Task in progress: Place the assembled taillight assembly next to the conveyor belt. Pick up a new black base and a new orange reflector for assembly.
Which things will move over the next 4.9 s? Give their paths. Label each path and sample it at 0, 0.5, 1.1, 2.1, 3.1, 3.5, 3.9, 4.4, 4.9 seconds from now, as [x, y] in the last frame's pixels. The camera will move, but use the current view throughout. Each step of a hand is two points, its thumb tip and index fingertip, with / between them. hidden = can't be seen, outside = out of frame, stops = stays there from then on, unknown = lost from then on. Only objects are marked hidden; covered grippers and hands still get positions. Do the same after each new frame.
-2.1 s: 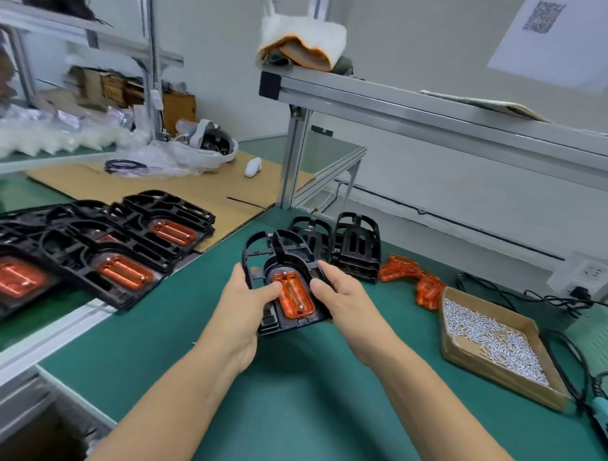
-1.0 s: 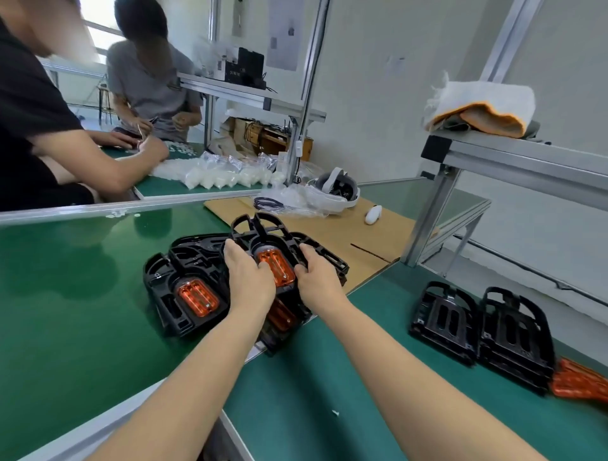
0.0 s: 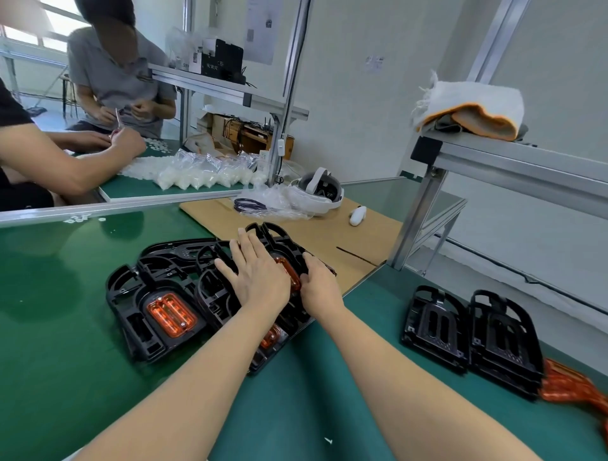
black taillight assembly with orange reflector: [281, 263] [294, 263] [301, 275] [301, 275] [301, 275] [301, 275] hidden hidden hidden
black plastic base: [438, 325] [438, 325] [438, 325] [439, 335] [501, 366] outside outside outside outside
left hand: [272, 259]/[244, 229] [300, 265]/[279, 230] [425, 345]/[431, 323] [442, 357]/[439, 346] [480, 357]/[484, 374] outside outside outside outside
right hand: [308, 276]/[296, 261] [334, 281]/[336, 260] [472, 369]/[472, 334] [488, 401]/[476, 363] [566, 406]/[524, 394] outside outside outside outside

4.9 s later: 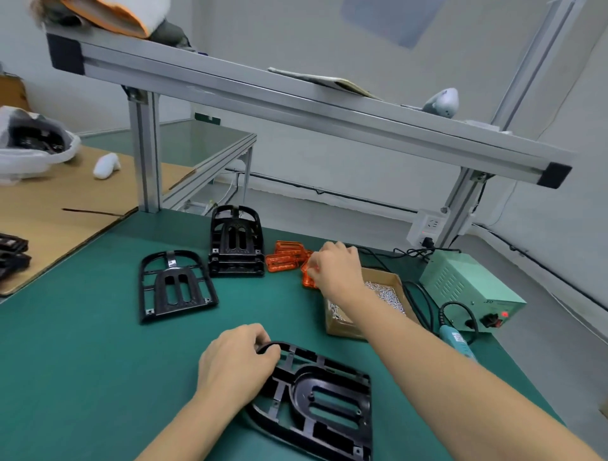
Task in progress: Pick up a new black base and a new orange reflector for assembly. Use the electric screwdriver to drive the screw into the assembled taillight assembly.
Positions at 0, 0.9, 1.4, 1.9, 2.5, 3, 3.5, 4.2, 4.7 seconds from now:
orange reflector: [311, 270] [320, 282] [363, 333] [372, 352] [332, 393] [333, 398] stops
teal electric screwdriver: [460, 346] [460, 346] [460, 346] [460, 346] [460, 346] [460, 346] [460, 346] [494, 391] [543, 318]
left hand: [277, 337]/[271, 345] [277, 325]/[278, 321] [335, 339]/[345, 319] [345, 362]/[353, 340] [297, 355]/[323, 353] [319, 371]/[330, 364] [328, 382]/[326, 365] [343, 331]/[353, 326] [365, 320]/[373, 321]
right hand: [309, 262]/[308, 259] [319, 289]/[322, 287] [393, 342]/[381, 331] [402, 372]/[387, 352] [364, 386]/[350, 386] [365, 410]/[345, 404] [351, 407]/[342, 377] [473, 391]/[482, 377] [489, 298]/[510, 288]

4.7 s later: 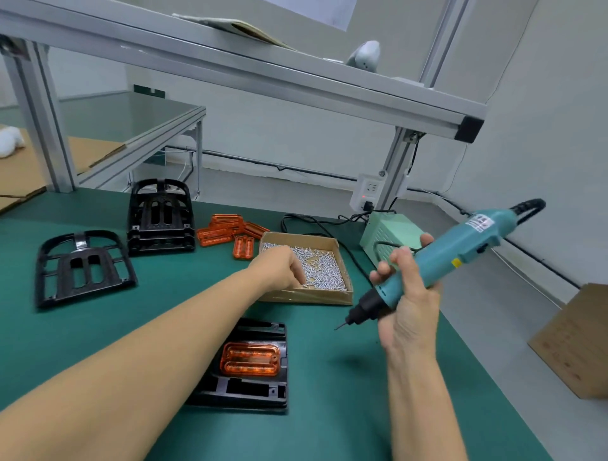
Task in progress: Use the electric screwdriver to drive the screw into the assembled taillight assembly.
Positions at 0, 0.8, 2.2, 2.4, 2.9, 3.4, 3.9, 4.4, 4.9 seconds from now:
orange reflector: [250, 359] [250, 359] [250, 359] [250, 359] [250, 359] [250, 359] [250, 359] [261, 362] [262, 362]
teal electric screwdriver: [440, 260] [442, 271] [392, 251] [394, 253] [393, 252] [391, 260] [381, 248] [329, 247] [293, 244]
small silver screw: hidden hidden [273, 297] [277, 298] [273, 296] [273, 296] [291, 333] [283, 349] [279, 353]
left hand: [298, 284]/[305, 284] [288, 273]/[295, 270] [257, 307]/[265, 300] [260, 310]/[268, 302] [256, 308]/[264, 299] [254, 305]/[262, 299] [247, 323]/[274, 328] [240, 345]/[285, 356] [240, 347]/[284, 359]
right hand: [397, 247]/[417, 236] [403, 251]/[417, 250] [369, 220]/[379, 221] [370, 221]/[379, 224] [372, 221]/[380, 224] [366, 224]/[375, 228] [347, 233]/[356, 229] [293, 251]/[300, 239] [262, 258]/[264, 240]

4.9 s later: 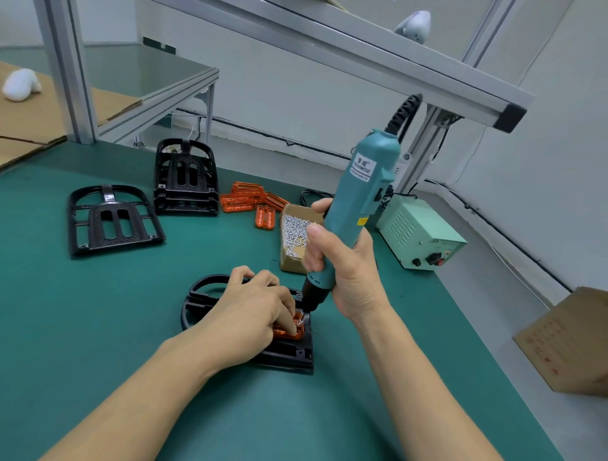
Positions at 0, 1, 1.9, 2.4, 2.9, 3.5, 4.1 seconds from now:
teal electric screwdriver: [352, 213] [353, 217] [457, 255] [449, 255] [441, 256] [438, 254] [444, 254]
left hand: [267, 311]/[307, 325] [269, 313]/[306, 329] [290, 292]/[307, 304] [321, 245]/[327, 246] [309, 243]/[316, 246] [316, 245]/[316, 253] [316, 235]/[326, 234]
right hand: [307, 226]/[310, 208] [305, 238]/[313, 220] [414, 232]/[428, 233] [410, 234]/[425, 234] [404, 234]/[417, 235] [400, 235]/[414, 235] [406, 235]/[419, 234]

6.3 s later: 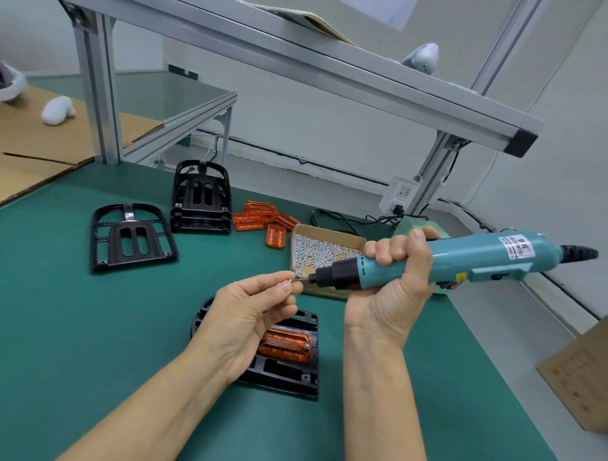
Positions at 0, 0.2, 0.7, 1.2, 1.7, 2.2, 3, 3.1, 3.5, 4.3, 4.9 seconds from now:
teal electric screwdriver: [441, 260] [434, 258] [421, 245] [416, 246] [414, 248] [348, 240] [293, 228] [300, 231] [312, 236] [442, 254] [445, 341]
small silver screw: [295, 279] [292, 282] [283, 295] [282, 295] [285, 294] [266, 330] [257, 334] hidden hidden hidden hidden
left hand: [290, 291]/[298, 280] [288, 292]/[295, 281] [252, 277]/[259, 251] [282, 303]/[290, 292] [281, 299]/[291, 293] [254, 307]/[262, 282] [252, 312]/[261, 288] [252, 311]/[261, 287] [251, 311]/[261, 287] [247, 309]/[259, 287] [247, 312]/[260, 291]
right hand: [408, 233]/[420, 236] [401, 224]/[414, 224] [379, 222]/[393, 217] [380, 220]/[395, 216] [378, 225]/[391, 219] [314, 234]/[325, 224] [261, 243]/[267, 226] [265, 243]/[272, 225] [275, 244]/[288, 233] [410, 224]/[417, 235] [416, 318]/[439, 332]

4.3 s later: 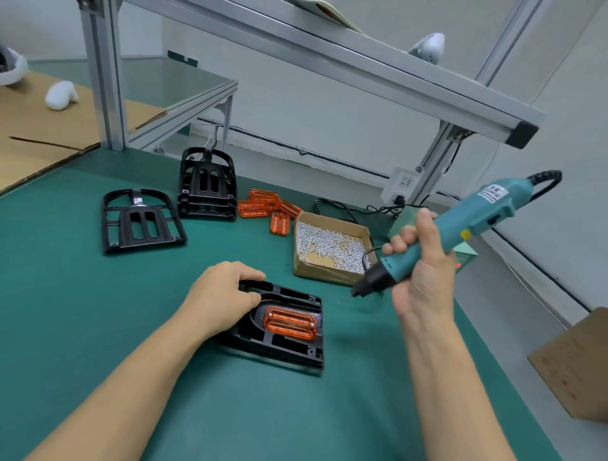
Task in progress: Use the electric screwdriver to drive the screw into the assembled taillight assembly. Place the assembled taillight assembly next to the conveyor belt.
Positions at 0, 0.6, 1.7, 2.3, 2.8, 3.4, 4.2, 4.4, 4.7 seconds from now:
black plastic base: [273, 322] [273, 321] [272, 323] [269, 324] [241, 298] [39, 248] outside outside outside
orange reflector: [291, 323] [291, 323] [291, 323] [290, 325] [258, 306] [50, 261] outside outside outside
teal electric screwdriver: [445, 235] [443, 323] [434, 332] [432, 330] [432, 330] hidden hidden hidden hidden
left hand: [254, 291]/[265, 270] [254, 293]/[267, 274] [256, 293]/[268, 273] [247, 354]/[253, 280] [201, 298]/[191, 240] [44, 258]/outside outside outside outside
right hand: [413, 210]/[420, 221] [415, 303]/[437, 316] [401, 271]/[422, 277] [285, 297]/[277, 268] [265, 279]/[262, 255] [70, 226]/[87, 201] outside outside outside

